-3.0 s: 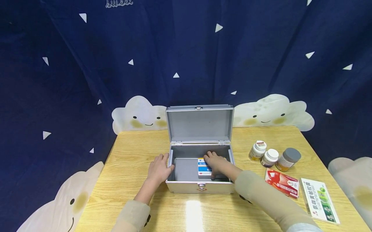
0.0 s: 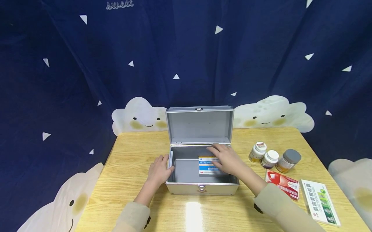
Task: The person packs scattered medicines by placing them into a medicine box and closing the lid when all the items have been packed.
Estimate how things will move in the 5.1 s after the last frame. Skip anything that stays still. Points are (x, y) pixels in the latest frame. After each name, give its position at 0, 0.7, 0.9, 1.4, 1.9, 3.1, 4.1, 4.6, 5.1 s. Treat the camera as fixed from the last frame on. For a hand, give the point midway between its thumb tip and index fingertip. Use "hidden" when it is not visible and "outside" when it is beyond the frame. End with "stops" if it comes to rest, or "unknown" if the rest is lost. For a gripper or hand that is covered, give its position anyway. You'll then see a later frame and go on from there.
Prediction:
right hand: (211, 155) (233, 152) (240, 152) (263, 155) (283, 161) (315, 185) (316, 196) (316, 198) (318, 193)

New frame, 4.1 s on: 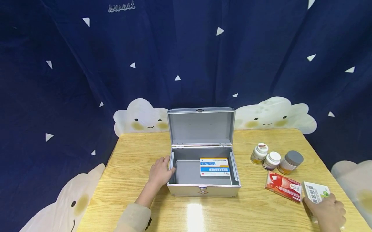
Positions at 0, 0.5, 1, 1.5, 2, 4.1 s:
white and green medicine carton: (323, 204) (322, 204) (323, 202) (325, 194) (324, 183) (246, 147)
right hand: (319, 199) (318, 200) (321, 196) (324, 186) (324, 176) (244, 145)

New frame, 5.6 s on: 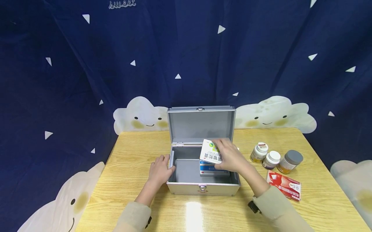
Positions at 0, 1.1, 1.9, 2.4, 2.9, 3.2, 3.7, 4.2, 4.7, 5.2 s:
white and green medicine carton: (219, 153) (213, 161) stops
right hand: (215, 153) (209, 161) (210, 163) (210, 163) stops

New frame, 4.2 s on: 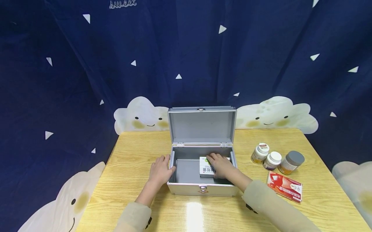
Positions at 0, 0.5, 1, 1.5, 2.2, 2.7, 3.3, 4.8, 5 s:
right hand: (212, 166) (212, 165) (213, 165) (211, 166) (213, 158) (223, 155) (240, 155) (274, 175) (275, 178)

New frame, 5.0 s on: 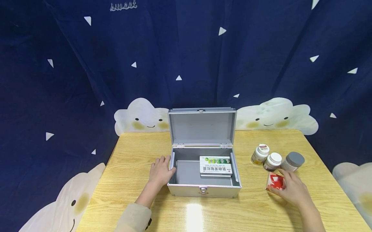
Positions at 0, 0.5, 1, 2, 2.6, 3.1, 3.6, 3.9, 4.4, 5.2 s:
red medicine carton: (285, 188) (284, 187) (284, 187) (283, 187) (279, 182) (276, 176) (270, 169) (265, 165) (255, 158) (234, 152)
right hand: (275, 179) (277, 184) (278, 185) (277, 184) (274, 180) (270, 173) (265, 167) (259, 162) (248, 156) (228, 151)

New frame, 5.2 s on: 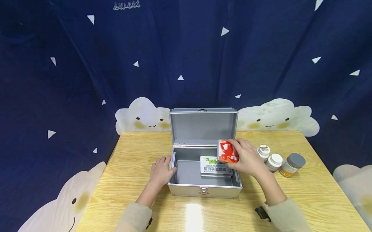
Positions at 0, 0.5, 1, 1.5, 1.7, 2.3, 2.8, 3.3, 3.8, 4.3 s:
red medicine carton: (235, 152) (223, 153) (221, 157) (219, 158) (219, 159) (218, 161) stops
right hand: (229, 152) (218, 153) (215, 157) (213, 158) (213, 159) (213, 161) (213, 162) stops

